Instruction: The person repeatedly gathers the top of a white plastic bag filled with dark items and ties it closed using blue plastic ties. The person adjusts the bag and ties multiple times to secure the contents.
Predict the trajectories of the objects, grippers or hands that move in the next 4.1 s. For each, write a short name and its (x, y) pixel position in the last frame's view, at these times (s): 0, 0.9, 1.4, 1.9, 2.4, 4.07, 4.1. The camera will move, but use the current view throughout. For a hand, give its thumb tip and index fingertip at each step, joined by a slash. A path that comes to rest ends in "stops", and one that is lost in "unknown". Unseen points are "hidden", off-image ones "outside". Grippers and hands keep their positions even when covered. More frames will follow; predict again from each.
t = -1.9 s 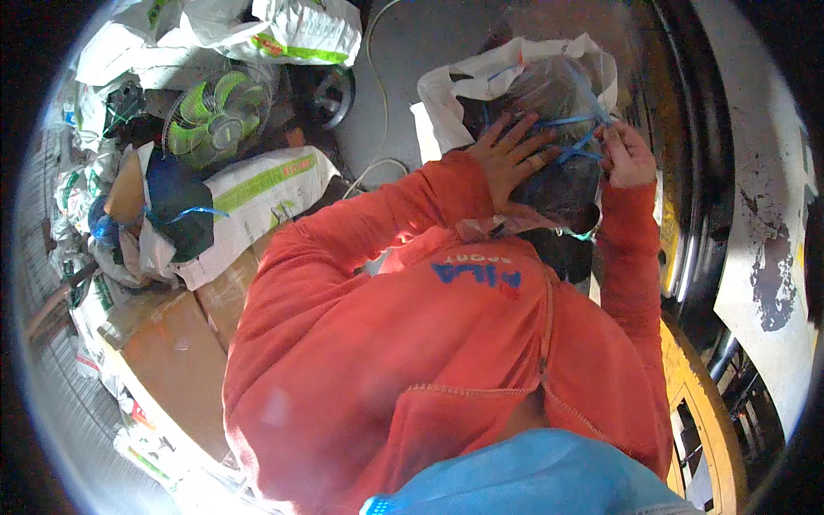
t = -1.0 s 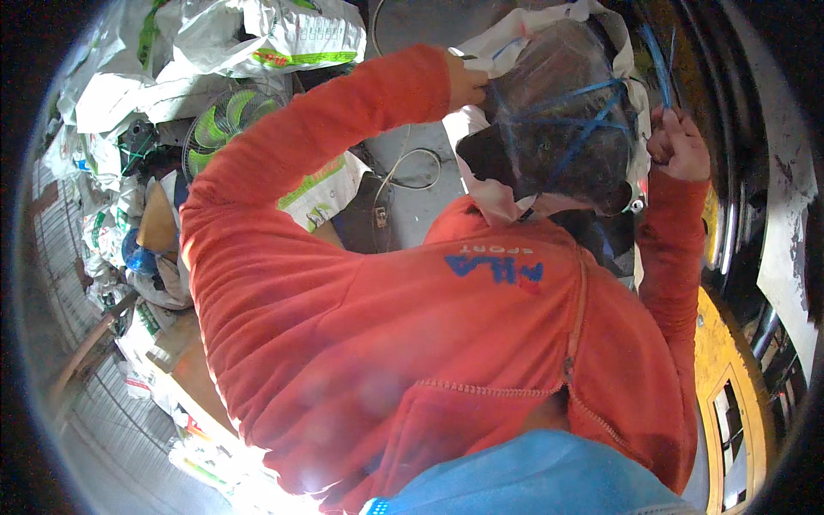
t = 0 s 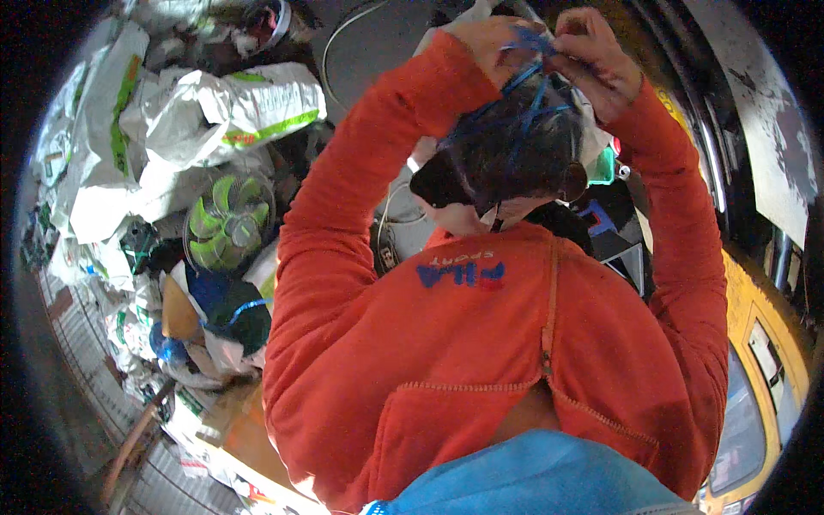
white sack filled with dark items: (505, 142) (477, 163) (468, 161) (472, 145) (456, 151) (420, 155) (418, 156)
blue plastic lacing tie: (534, 71) (537, 121) (518, 121) (514, 119) (494, 111) (459, 138) (460, 135)
left hand: (534, 55)/(539, 45) (508, 101)/(509, 94) (499, 129)/(490, 114) (482, 145)/(492, 125) (472, 141)/(473, 129) (482, 239)/(450, 250) (484, 239)/(452, 250)
right hand: (559, 54)/(550, 36) (437, 225)/(447, 211) (423, 231)/(427, 211) (423, 227)/(428, 216) (474, 148)/(474, 132) (462, 190)/(441, 179) (456, 190)/(435, 180)

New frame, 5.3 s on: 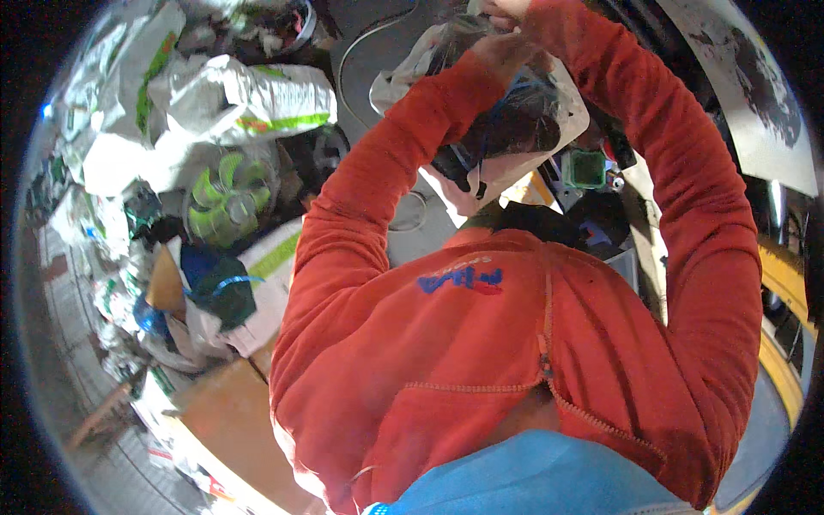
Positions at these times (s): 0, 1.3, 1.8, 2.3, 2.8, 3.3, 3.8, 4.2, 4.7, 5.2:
white sack filled with dark items: (496, 129) (515, 89) (507, 135) (497, 133) (504, 120) (502, 101) (518, 97) (507, 94) (524, 80) (524, 57)
blue plastic lacing tie: (518, 88) (512, 65) (501, 65) (485, 41) (489, 55) (505, 56) (513, 83) (498, 65) (505, 18) (517, 20)
black cutting tool: hidden hidden hidden hidden hidden (538, 43) outside outside outside (492, 1)
left hand: (535, 59)/(538, 60) (476, 25)/(476, 54) (459, 72)/(466, 71) (447, 68)/(438, 59) (441, 12)/(448, 12) outside/(508, 7) (539, 36)/(566, 33) (500, 16)/(485, 8) (499, 29)/(486, 20) (504, 25)/(501, 17)
right hand: outside (665, 160)/(665, 151) (600, 318)/(601, 318) (634, 274)/(635, 277) (661, 265)/(662, 263) (529, 50)/(530, 38) outside outside outside outside

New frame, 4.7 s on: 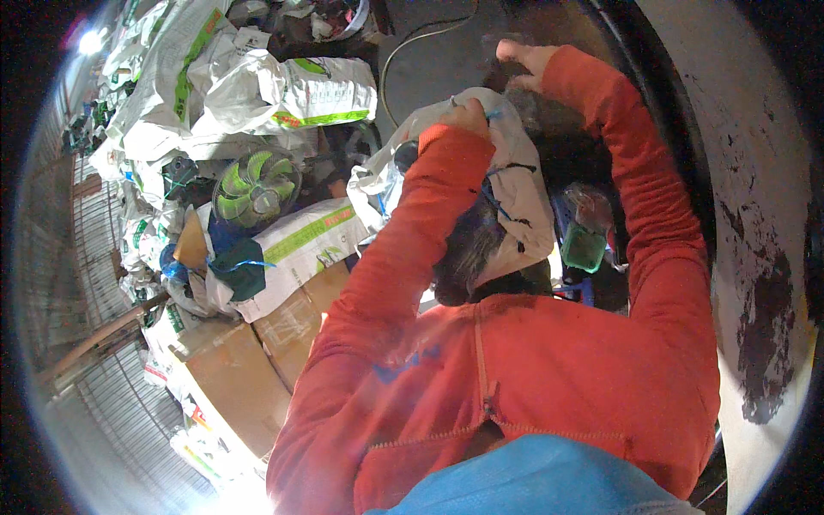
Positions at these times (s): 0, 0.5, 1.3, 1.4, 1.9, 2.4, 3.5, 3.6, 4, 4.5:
white sack filled with dark items: (489, 200) (486, 207) (490, 212) (490, 212) (487, 214) (458, 181) (459, 198) (462, 188) (459, 204) (480, 175)
blue plastic lacing tie: (494, 116) (501, 123) (506, 127) (507, 128) (507, 128) (465, 182) (459, 226) (473, 212) (470, 190) (480, 147)
left hand: (482, 131)/(470, 117) (483, 132)/(482, 121) (485, 136)/(484, 121) (485, 137)/(484, 121) (486, 137)/(486, 123) (438, 99)/(446, 83) (520, 121)/(540, 119) (501, 101)/(524, 94) (462, 130)/(463, 120) (512, 186)/(524, 200)
right hand: (511, 84)/(502, 67) (501, 81)/(496, 76) (491, 85)/(488, 84) (487, 83)/(483, 82) (501, 83)/(496, 81) (597, 302)/(609, 292) (509, 187)/(498, 172) (519, 177)/(506, 168) (525, 153)/(517, 140) (501, 105)/(500, 80)

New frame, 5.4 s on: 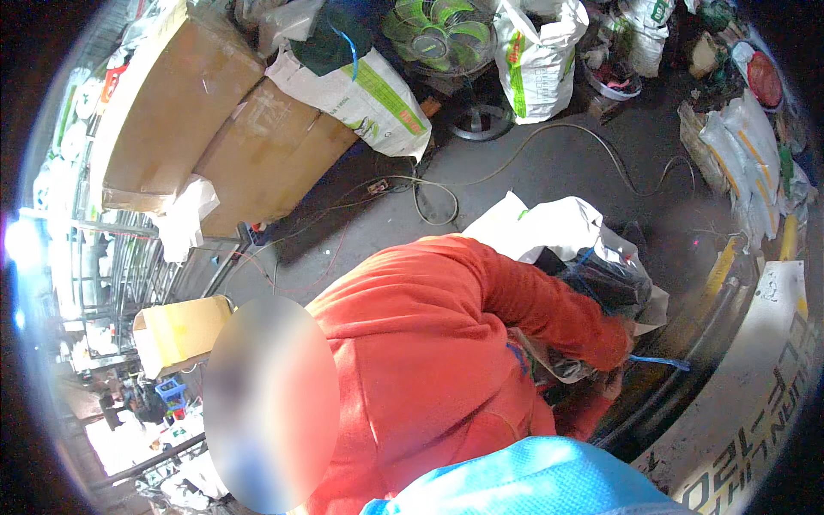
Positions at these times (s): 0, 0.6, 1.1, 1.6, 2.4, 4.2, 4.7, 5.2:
white sack filled with dark items: (586, 270) (555, 278) (562, 288) (556, 283) stops
blue plastic lacing tie: (650, 360) (629, 329) (607, 300) (618, 341) stops
black cutting tool: hidden hidden hidden hidden hidden (276, 44) (270, 48) (301, 56)
left hand: (606, 360)/(607, 355) (338, 233)/(349, 226) (324, 236)/(329, 234) (375, 214)/(380, 214) (300, 228)/(296, 230) (267, 55)/(271, 61) (257, 62)/(263, 66) (254, 65)/(260, 67)
right hand: (607, 363)/(612, 355) (579, 332)/(598, 327) (615, 345)/(626, 336) (424, 432)/(432, 438) (495, 433)/(508, 447) (277, 46)/(274, 37) (275, 48)/(270, 43) (281, 48)/(296, 52)

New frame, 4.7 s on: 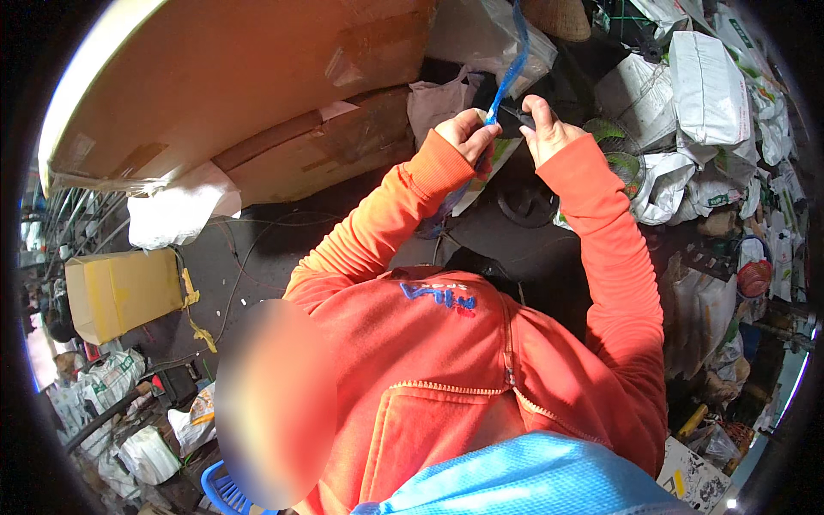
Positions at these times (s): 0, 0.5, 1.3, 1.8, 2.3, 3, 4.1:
blue plastic lacing tie: (578, 462) (578, 462) (578, 462) (578, 462) (578, 462) (578, 462) (558, 479)
black cutting tool: (518, 116) (535, 164) (525, 80) (533, 316) (520, 401) (407, 495) hidden
blue plastic strip: (502, 93) (490, 95) (520, 84) (570, 200) (558, 332) (446, 484) (600, 499)
left hand: (494, 130)/(494, 140) (483, 124)/(486, 135) (542, 111)/(539, 63) (556, 222)/(537, 211) (549, 341)/(548, 342) (442, 485)/(434, 481) (596, 497)/(593, 498)
right hand: (527, 128)/(524, 109) (522, 123)/(519, 130) (545, 106)/(531, 79) (596, 104)/(587, 79) (508, 401)/(516, 396) (407, 492)/(406, 493) (557, 489)/(552, 486)

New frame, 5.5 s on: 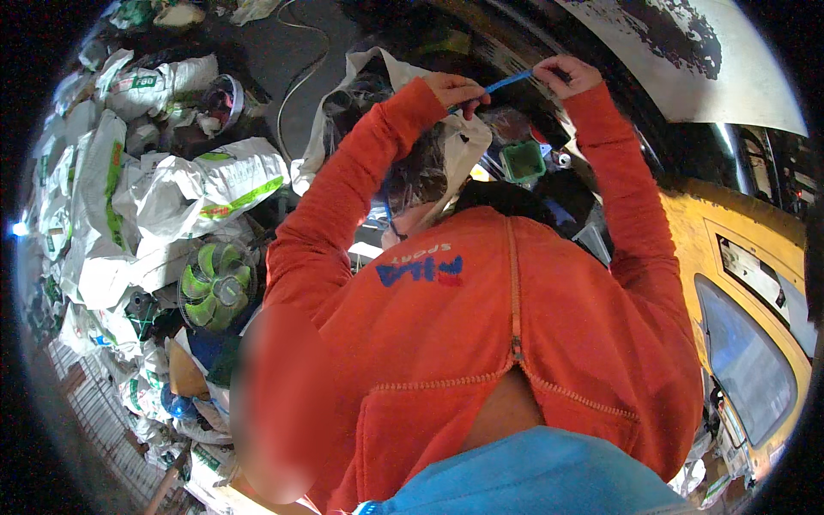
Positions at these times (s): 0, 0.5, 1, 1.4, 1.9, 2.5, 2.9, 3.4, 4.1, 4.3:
blue plastic lacing tie: (507, 81) (456, 93) (453, 93) (455, 89) (457, 84) (454, 86) (453, 82) (451, 87) (449, 94) (452, 99)
blue plastic strip: (489, 88) (466, 89) (470, 75) (469, 78) (468, 83) (466, 84) (466, 80) (466, 84) (465, 90) (470, 95)
left hand: (484, 86)/(489, 101) (462, 74)/(472, 80) (467, 78)/(470, 75) (466, 81)/(467, 79) (460, 83)/(464, 80) (462, 101)/(467, 88) (461, 91)/(457, 81) (457, 94)/(460, 87) (454, 95)/(464, 96) (461, 104)/(467, 106)
right hand: (539, 73)/(539, 66) (486, 111)/(480, 99) (477, 83)/(472, 72) (483, 87)/(471, 79) (488, 91)/(479, 86) (472, 85)/(469, 76) (473, 81)/(467, 81) (466, 84)/(462, 82) (475, 100)/(474, 88) (477, 109)/(478, 94)

